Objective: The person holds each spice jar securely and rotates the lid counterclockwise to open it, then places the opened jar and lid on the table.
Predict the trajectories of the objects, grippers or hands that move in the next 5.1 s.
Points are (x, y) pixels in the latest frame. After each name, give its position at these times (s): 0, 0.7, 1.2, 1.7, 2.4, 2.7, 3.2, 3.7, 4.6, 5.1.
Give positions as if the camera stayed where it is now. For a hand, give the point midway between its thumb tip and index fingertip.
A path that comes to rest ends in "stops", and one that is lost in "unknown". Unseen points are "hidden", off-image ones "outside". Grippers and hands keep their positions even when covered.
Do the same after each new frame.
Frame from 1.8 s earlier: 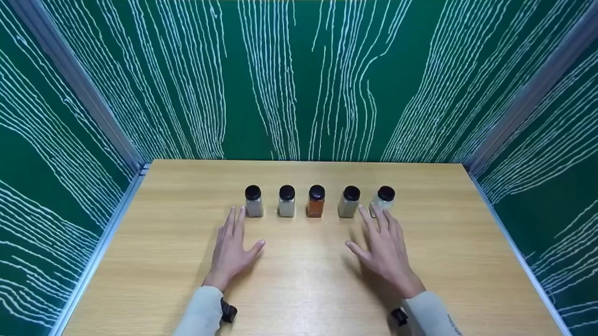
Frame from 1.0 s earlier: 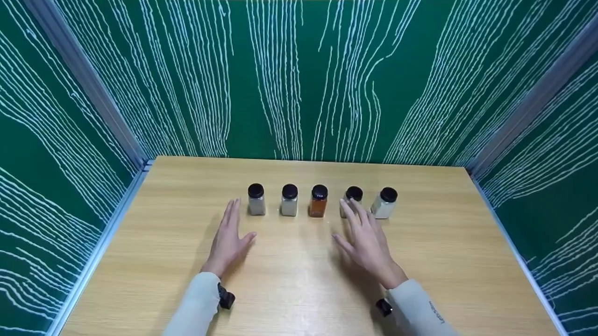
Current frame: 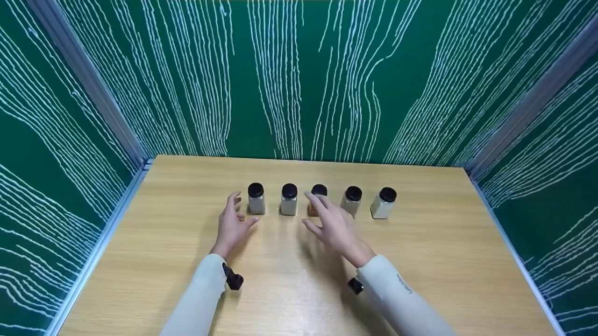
right hand: (315, 203) (289, 201) (281, 196) (275, 191) (270, 186) stops

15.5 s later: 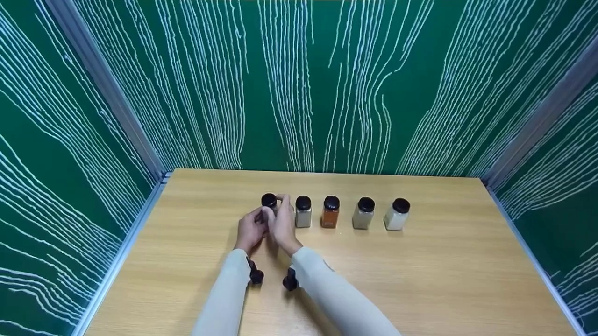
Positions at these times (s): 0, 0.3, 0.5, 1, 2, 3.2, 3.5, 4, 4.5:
black spice jar lid with white liner: (269, 200) (269, 200) (269, 200) (268, 198) (269, 197) (273, 204) (274, 211) (272, 218) (272, 224)
right hand: (283, 200) (285, 199) (285, 199) (284, 197) (283, 197) (284, 200) (284, 207) (283, 214) (282, 220)

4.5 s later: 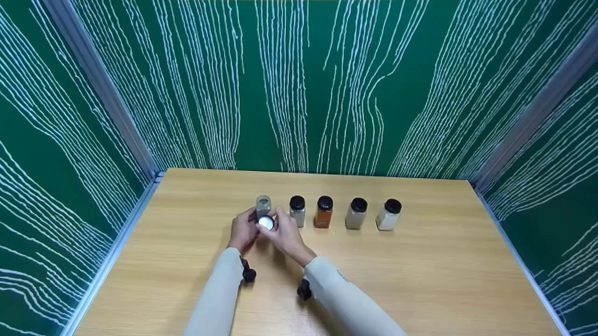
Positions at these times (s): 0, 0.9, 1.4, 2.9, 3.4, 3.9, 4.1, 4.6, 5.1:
black spice jar lid with white liner: (266, 223) (262, 241) (260, 245) stops
right hand: (276, 220) (272, 240) (271, 244) (270, 245) (271, 244) (274, 241) (276, 239) (282, 236) (287, 235)

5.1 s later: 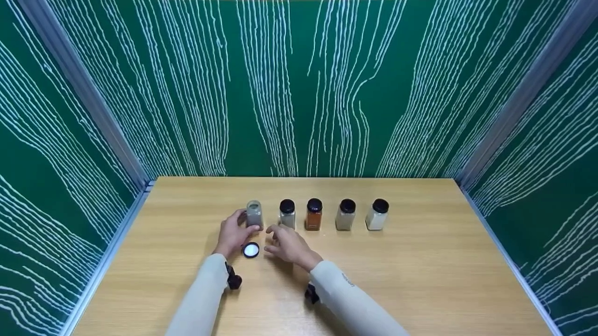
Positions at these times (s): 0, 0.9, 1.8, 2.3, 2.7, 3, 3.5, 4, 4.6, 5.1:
left hand: (266, 216) (258, 211) (265, 212) (268, 216) (276, 217) (284, 220) (290, 218) (295, 214) stops
right hand: (278, 239) (287, 232) (298, 217) (304, 212) (306, 209) (306, 209) (305, 206) stops

